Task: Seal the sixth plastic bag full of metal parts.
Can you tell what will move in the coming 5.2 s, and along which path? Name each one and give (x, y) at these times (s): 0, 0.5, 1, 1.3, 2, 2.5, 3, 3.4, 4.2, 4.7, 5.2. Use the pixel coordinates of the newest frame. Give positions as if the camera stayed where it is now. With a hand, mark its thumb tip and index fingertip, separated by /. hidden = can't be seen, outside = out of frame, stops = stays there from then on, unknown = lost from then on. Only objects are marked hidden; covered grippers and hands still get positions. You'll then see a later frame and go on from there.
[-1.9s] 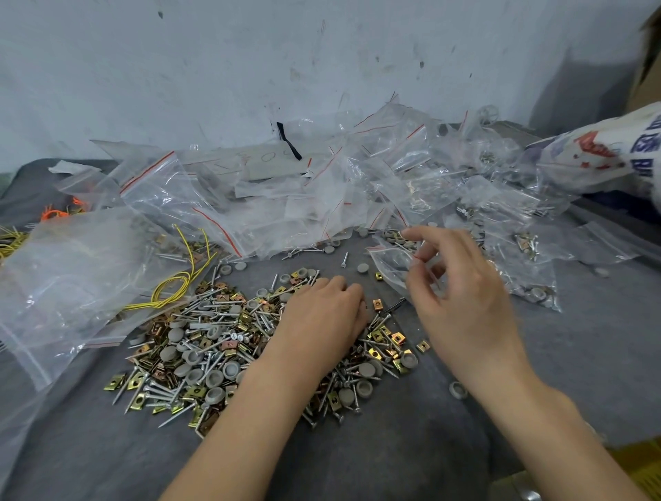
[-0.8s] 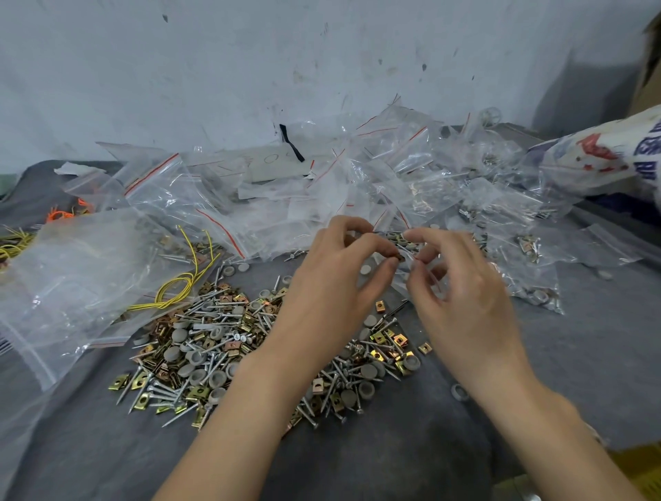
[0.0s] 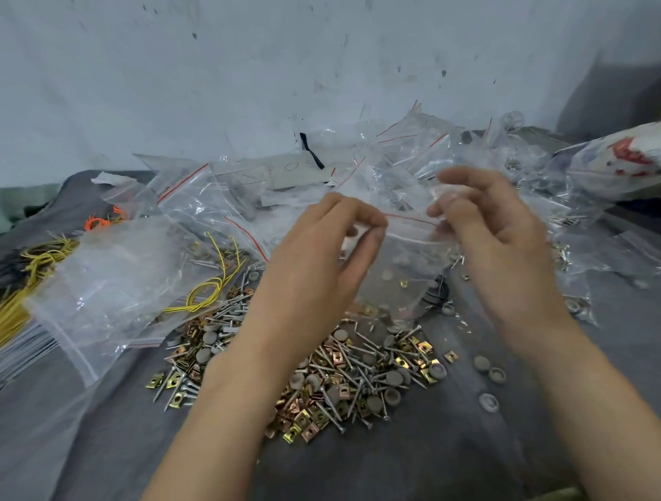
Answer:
clear zip bag filled with metal parts: (398, 271) (346, 293) (343, 294) (347, 293) (347, 296) (347, 300) (347, 296) (351, 294) (354, 306) (359, 304) (365, 296)
left hand: (379, 230)/(383, 227) (309, 254)/(314, 242) (306, 252)/(311, 256) (318, 248)/(324, 259) (331, 251)/(337, 257) (343, 258)/(352, 254) (326, 251)/(331, 249) (340, 255)/(341, 252) (369, 260)/(365, 261) (354, 266)/(358, 269) (330, 263)/(331, 270)
right hand: (441, 193)/(437, 176) (373, 254)/(362, 249) (373, 252)/(361, 239) (379, 250)/(368, 239) (365, 257)/(357, 247) (363, 254)/(354, 249) (391, 251)/(384, 248) (387, 247)/(380, 250) (369, 248)/(367, 249) (377, 251)/(376, 255) (404, 240)/(400, 246)

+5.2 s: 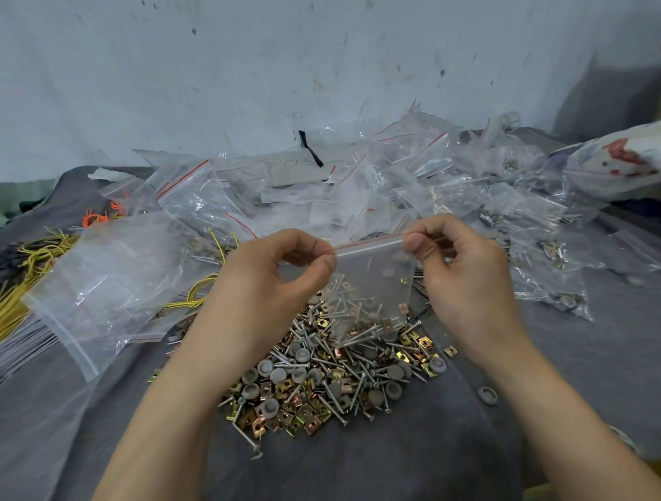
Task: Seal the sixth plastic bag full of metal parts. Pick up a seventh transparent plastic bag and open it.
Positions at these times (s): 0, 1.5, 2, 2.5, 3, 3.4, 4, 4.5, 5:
clear zip bag filled with metal parts: (367, 291) (161, 253) stops
clear zip bag with red stripe: (285, 220) (285, 220) (305, 218) (337, 169) (323, 236) (325, 241) (347, 233) (370, 237) (372, 248)
left hand: (334, 258)/(335, 264) (67, 153)/(41, 139) (263, 231)/(258, 252) (285, 205)/(309, 213) (256, 268)/(264, 293) (268, 273)/(284, 296) (336, 265)/(333, 288) (321, 268)/(327, 272) (333, 290)/(348, 259)
right hand: (406, 235)/(403, 241) (344, 229)/(335, 215) (367, 229)/(359, 215) (399, 203)/(384, 210) (385, 229)/(376, 236) (400, 226)/(387, 239) (346, 245)/(349, 254) (347, 270)/(349, 226) (380, 261)/(396, 196)

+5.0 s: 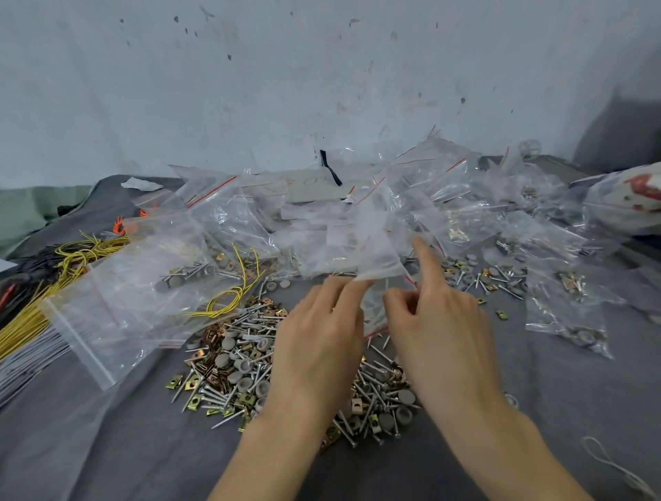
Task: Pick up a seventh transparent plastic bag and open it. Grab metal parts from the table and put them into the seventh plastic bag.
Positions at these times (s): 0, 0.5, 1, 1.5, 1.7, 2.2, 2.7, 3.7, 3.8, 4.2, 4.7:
clear zip bag with red stripe: (390, 275) (437, 296) (428, 302) (425, 319) (426, 320) (429, 307) (424, 295) (431, 304) (430, 304) (427, 301) (424, 301)
left hand: (349, 310)/(365, 281) (372, 311)/(389, 311) (389, 320)/(402, 311) (382, 316)/(395, 319) (388, 317)/(393, 307) (323, 319)/(311, 306) (361, 324)/(340, 288) (313, 285)/(324, 283) (310, 287)/(322, 284) (308, 309)/(312, 284) (308, 302)/(317, 269)
right hand: (397, 286)/(415, 224) (346, 306)/(358, 241) (350, 378)/(348, 281) (363, 361)/(367, 285) (366, 361)/(369, 286) (383, 325)/(394, 277) (381, 313)/(391, 269) (386, 324)/(394, 280) (386, 325)/(395, 280) (382, 320)/(390, 275) (380, 319)/(387, 274)

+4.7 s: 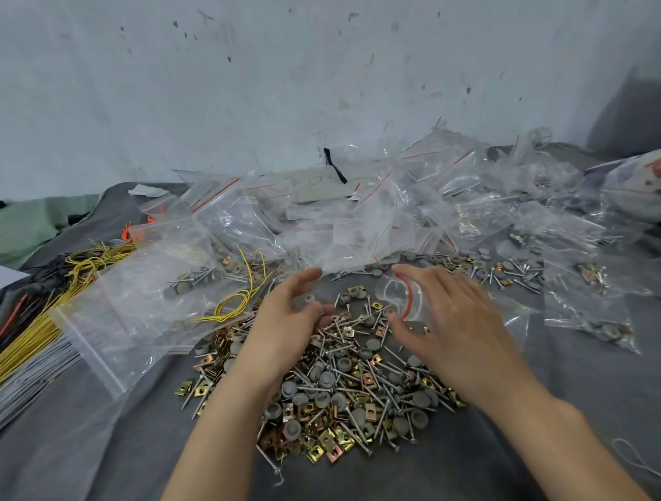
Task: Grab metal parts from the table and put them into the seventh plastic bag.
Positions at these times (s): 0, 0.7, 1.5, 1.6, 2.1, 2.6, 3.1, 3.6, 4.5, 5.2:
handful of brass clips and screws: (320, 300) (321, 292) (326, 286) hidden hidden hidden hidden hidden hidden hidden
left hand: (316, 303)/(323, 269) (320, 296)/(326, 266) (320, 290)/(315, 272) (306, 291)/(313, 278) (298, 297)/(303, 285) (303, 300)/(311, 295) (294, 301)/(302, 298) (304, 303)/(306, 300) (300, 306)/(308, 302) (308, 305)/(315, 306)
right hand: (391, 319)/(396, 273) (385, 317)/(390, 271) (391, 317)/(397, 271) (391, 317)/(396, 270) (394, 316)/(398, 271) (390, 317)/(395, 271) (391, 316)/(394, 270) (390, 316)/(393, 272) (387, 319)/(391, 273) (380, 323)/(400, 250)

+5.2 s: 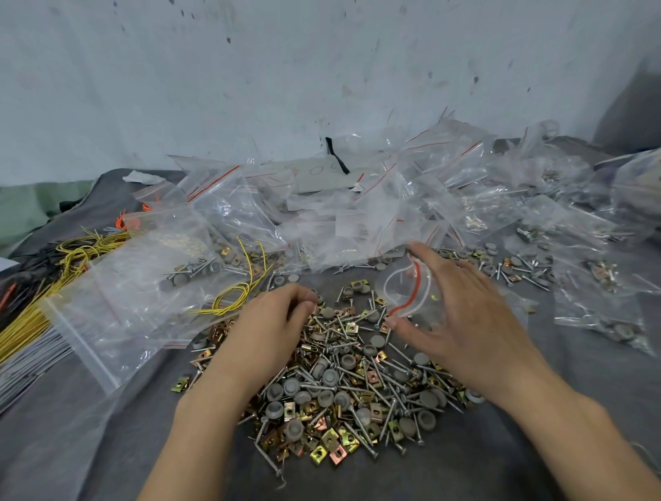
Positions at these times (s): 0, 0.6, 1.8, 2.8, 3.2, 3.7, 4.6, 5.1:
clear zip bag with red stripe: (439, 289) (440, 290) (463, 322) (463, 322) (444, 318) (435, 318) (431, 304) (423, 309)
left hand: (311, 300)/(319, 300) (320, 294)/(330, 298) (378, 303)/(380, 291) (370, 304)/(367, 292) (337, 308)/(339, 295) (357, 356)/(367, 332) (352, 309)/(356, 303) (399, 277)/(409, 279)
right hand: (389, 320)/(410, 243) (390, 320)/(411, 240) (380, 301)/(383, 303) (379, 305)/(385, 309) (369, 338)/(383, 296) (387, 340)/(402, 252) (404, 330)/(430, 242) (396, 336)/(418, 242)

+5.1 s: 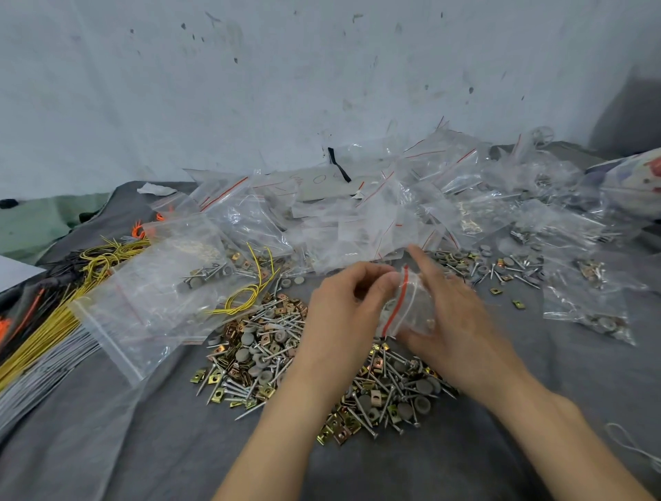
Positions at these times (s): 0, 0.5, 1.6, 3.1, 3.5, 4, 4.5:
clear zip bag with red stripe: (417, 304) (421, 303) (405, 309) (423, 298) (418, 298) (406, 300) (413, 289)
small grey round cap: hidden hidden hidden hidden (335, 289) (335, 270) hidden
left hand: (394, 274)/(402, 276) (273, 286)/(277, 282) (280, 308)/(287, 284) (350, 360)/(354, 346) (326, 278)/(337, 286) (326, 264)/(340, 258) (355, 249)/(366, 235)
right hand: (394, 330)/(412, 243) (394, 327)/(425, 241) (384, 334)/(408, 245) (400, 321)/(429, 236) (395, 323)/(423, 236) (386, 324)/(406, 242) (393, 314)/(414, 235)

